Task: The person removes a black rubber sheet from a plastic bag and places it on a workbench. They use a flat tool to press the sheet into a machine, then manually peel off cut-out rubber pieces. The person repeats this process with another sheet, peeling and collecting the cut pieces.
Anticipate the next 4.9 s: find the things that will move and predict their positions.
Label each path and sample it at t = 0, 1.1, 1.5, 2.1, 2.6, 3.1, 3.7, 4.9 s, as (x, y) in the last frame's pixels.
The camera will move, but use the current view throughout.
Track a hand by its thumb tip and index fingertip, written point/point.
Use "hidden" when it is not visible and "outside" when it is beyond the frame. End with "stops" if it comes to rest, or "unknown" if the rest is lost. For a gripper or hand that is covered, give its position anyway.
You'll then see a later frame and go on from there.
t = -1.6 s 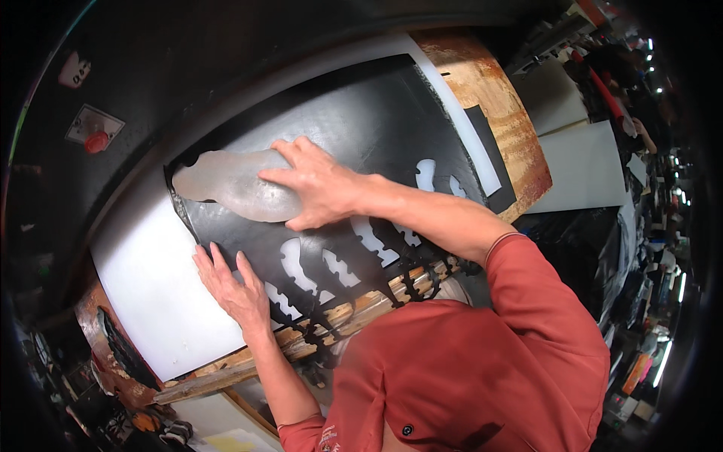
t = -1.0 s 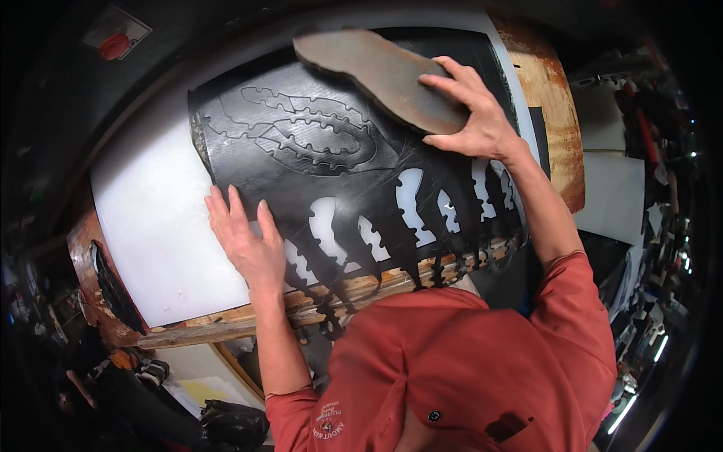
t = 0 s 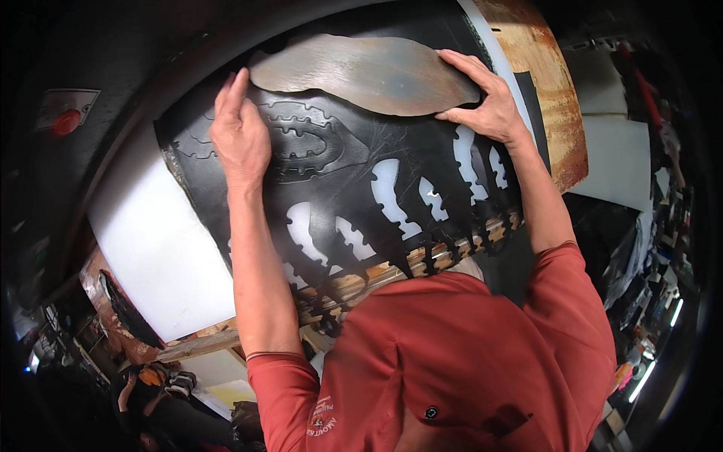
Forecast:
flat sole-shaped metal cutting die: (364, 75) hidden hidden hidden (434, 106) (434, 106) (402, 150) (564, 180)
large black rubber sheet: (350, 158) (362, 172) (370, 160) (337, 148) (337, 155) (364, 188) (364, 188) (370, 219)
sliding worktable with white cutting board: (305, 186) (313, 190) (321, 183) (287, 165) (288, 165) (310, 200) stops
left hand: (243, 99)/(246, 70) (348, 261)/(347, 262) (345, 251)/(337, 247) (346, 240)/(333, 252) (337, 260)/(332, 269) (304, 244)/(281, 233) (311, 248)/(283, 240) (238, 272)/(257, 252)
right hand: (443, 114)/(441, 54) (502, 74)/(503, 78) (458, 202)/(468, 210) (446, 196)/(455, 198) (444, 219)/(454, 219) (455, 198)/(473, 144) (436, 183)/(431, 130) (333, 249)/(327, 229)

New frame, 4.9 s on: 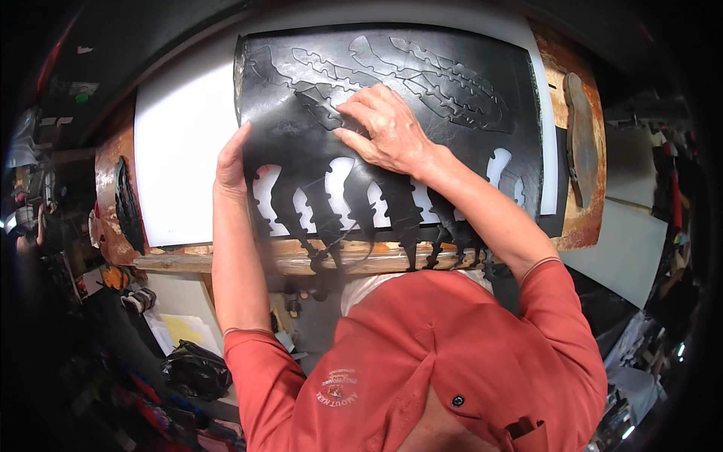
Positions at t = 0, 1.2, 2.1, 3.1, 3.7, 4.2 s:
large black rubber sheet: (384, 153) (383, 159) (384, 157) (403, 151) (403, 140) (409, 148)
bunch of notched black rubber cut-outs: (328, 99) (325, 63) (386, 61) (477, 16) (500, 73) (452, 225)
left hand: (243, 125)/(270, 121) (357, 89)/(368, 85) (327, 101)/(344, 99) (298, 123)/(311, 127) (280, 126)/(264, 108) (287, 28)/(282, 36)
right hand: (341, 134)/(343, 111) (365, 97)/(363, 82) (399, 35)/(398, 30) outside/(506, 6) (530, 105)/(521, 84) (466, 223)/(453, 213)

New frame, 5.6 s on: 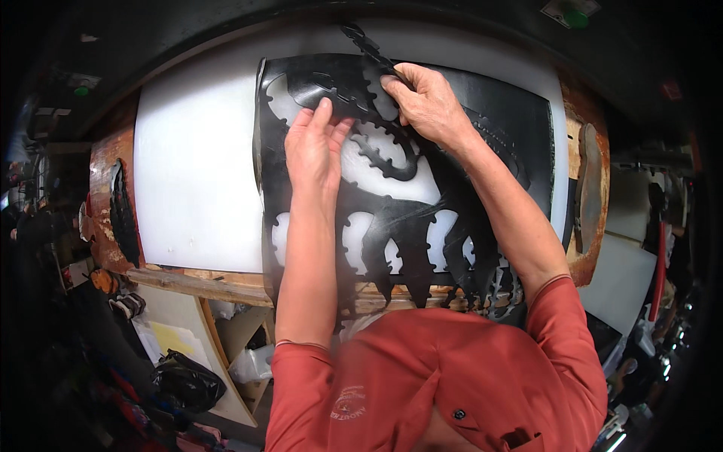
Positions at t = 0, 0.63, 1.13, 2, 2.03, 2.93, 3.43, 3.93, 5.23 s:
large black rubber sheet: (407, 198) (407, 198) (412, 199) (450, 206) stops
bunch of notched black rubber cut-outs: (378, 73) (372, 74) (490, 87) (523, 160) (525, 162) (431, 203) (616, 146) (468, 145) (523, 138)
left hand: (325, 99)/(329, 96) (328, 103)/(348, 101) (353, 136)/(355, 159) (438, 163)/(458, 161) (427, 161)/(451, 158) (434, 195)/(441, 180) (418, 190)/(419, 180) (440, 172)/(433, 172) (490, 156)/(480, 156)
right hand: (385, 81)/(383, 92) (351, 106)/(365, 115) (489, 148)/(497, 155) (491, 173)/(464, 184) (498, 169)/(467, 185) (458, 225)/(458, 184) (593, 132)/(585, 129) (492, 167)/(497, 153) (503, 143)/(494, 157)

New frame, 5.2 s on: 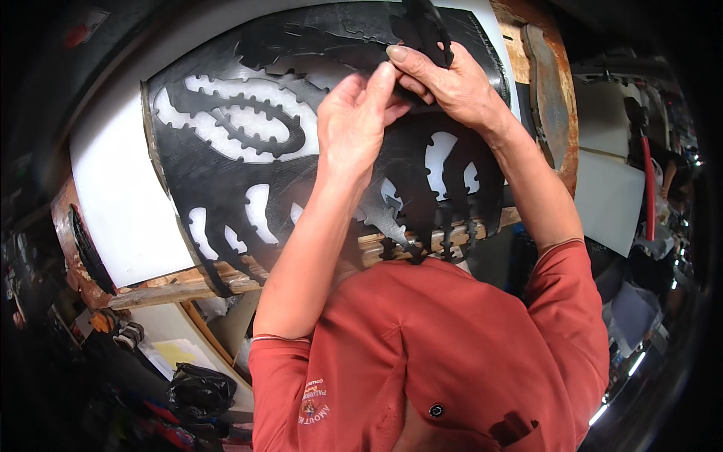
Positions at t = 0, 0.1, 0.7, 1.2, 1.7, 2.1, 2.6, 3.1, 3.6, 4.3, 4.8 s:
bunch of notched black rubber cut-outs: (420, 40) (426, 36) (373, 90) (423, 18) (537, 20) (342, 132) (354, 125) (346, 107) (347, 110) (334, 105) (316, 102)
small black rubber piece: hidden hidden hidden hidden hidden hidden hidden hidden hidden (249, 200) (212, 264)
left hand: (385, 74)/(384, 79) (375, 74)/(383, 82) (361, 89)/(376, 83) (325, 107)/(344, 111) (318, 121)/(300, 95) (388, 154)/(386, 134) (333, 173)/(321, 143) (290, 175)/(286, 139) (309, 179)/(269, 148) (217, 183)/(244, 169) (205, 252)/(208, 225)
right hand: (388, 52)/(393, 74) (402, 42)/(403, 57) (406, 92)/(388, 60) outside (533, 1)/(533, 26) (369, 156)/(386, 141) (347, 152)/(343, 168) (357, 125)/(342, 169) (328, 167)/(331, 188) (326, 131)/(336, 163) (310, 148)/(327, 164)

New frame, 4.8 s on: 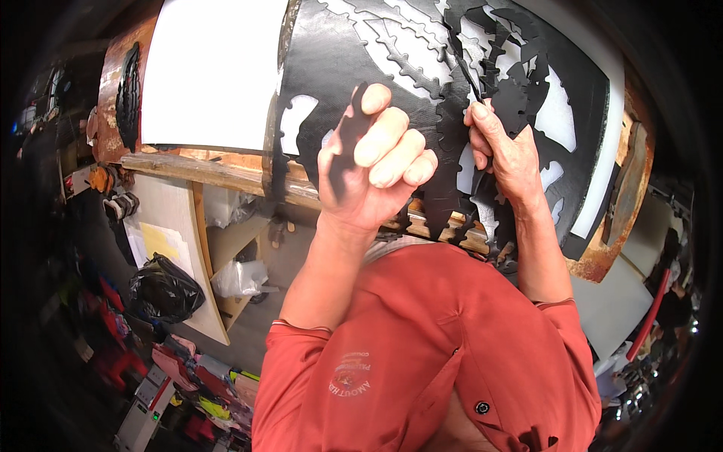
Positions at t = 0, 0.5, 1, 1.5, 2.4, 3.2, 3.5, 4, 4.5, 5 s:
bunch of notched black rubber cut-outs: (497, 73) (501, 71) (561, 71) (557, 48) (232, 149) (237, 230) (183, 198) (71, 133) (111, 103) (111, 105)
small black rubber piece: (348, 141) (292, 178) (188, 267) hidden hidden hidden hidden hidden hidden hidden
left hand: (354, 123)/(371, 99) (282, 186)/(291, 177) (186, 269)/(190, 269) (184, 258)/(188, 250) (255, 178)/(286, 159) (237, 220)/(266, 220) (193, 207)/(215, 178) (51, 118)/(65, 92) (130, 118)/(138, 109) (127, 125)/(129, 111)
right hand: (473, 105)/(469, 128) (493, 89)/(488, 104) (524, 69)/(519, 80) (548, 69)/(551, 63) (292, 197)/(261, 146) (327, 202)/(305, 204) (239, 215)/(237, 192) (60, 121)/(72, 113) (140, 126)/(145, 118) (152, 80)/(154, 74)

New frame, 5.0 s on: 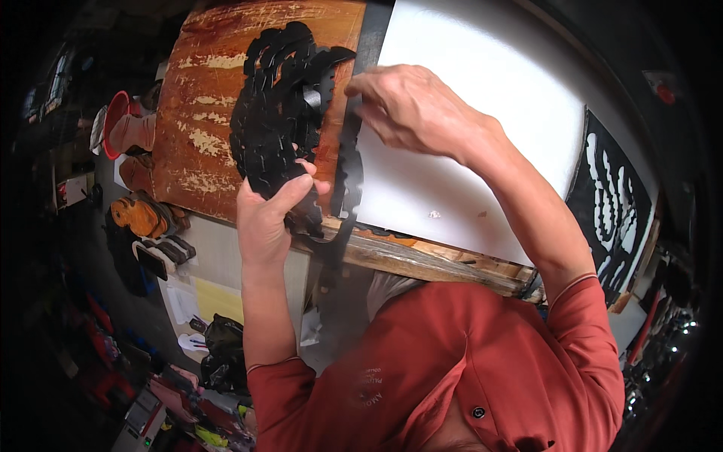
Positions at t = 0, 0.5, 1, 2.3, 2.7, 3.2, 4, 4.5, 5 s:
large black rubber sheet: (610, 215) (610, 215) (610, 215) (610, 215) (610, 215) (610, 215) (588, 232) (601, 253) (597, 295)
bunch of notched black rubber cut-outs: (282, 130) (258, 144) (276, 147) (280, 103) (278, 104) (293, 94) stops
left hand: (305, 179)/(292, 148) (271, 188)/(258, 138) (272, 150)/(265, 126) (274, 116)/(269, 108) (264, 128)/(241, 104) (233, 133)/(206, 115) (543, 169)/(524, 142) (560, 149)/(556, 143) (622, 208)/(619, 198)
right hand: (369, 119)/(365, 108) (312, 112)/(319, 101) (308, 137)/(303, 126) (303, 146)/(302, 141) (304, 143)/(307, 129) (311, 165)/(308, 151) (623, 250)/(625, 256) (632, 279)/(626, 286) (586, 343)/(581, 337)

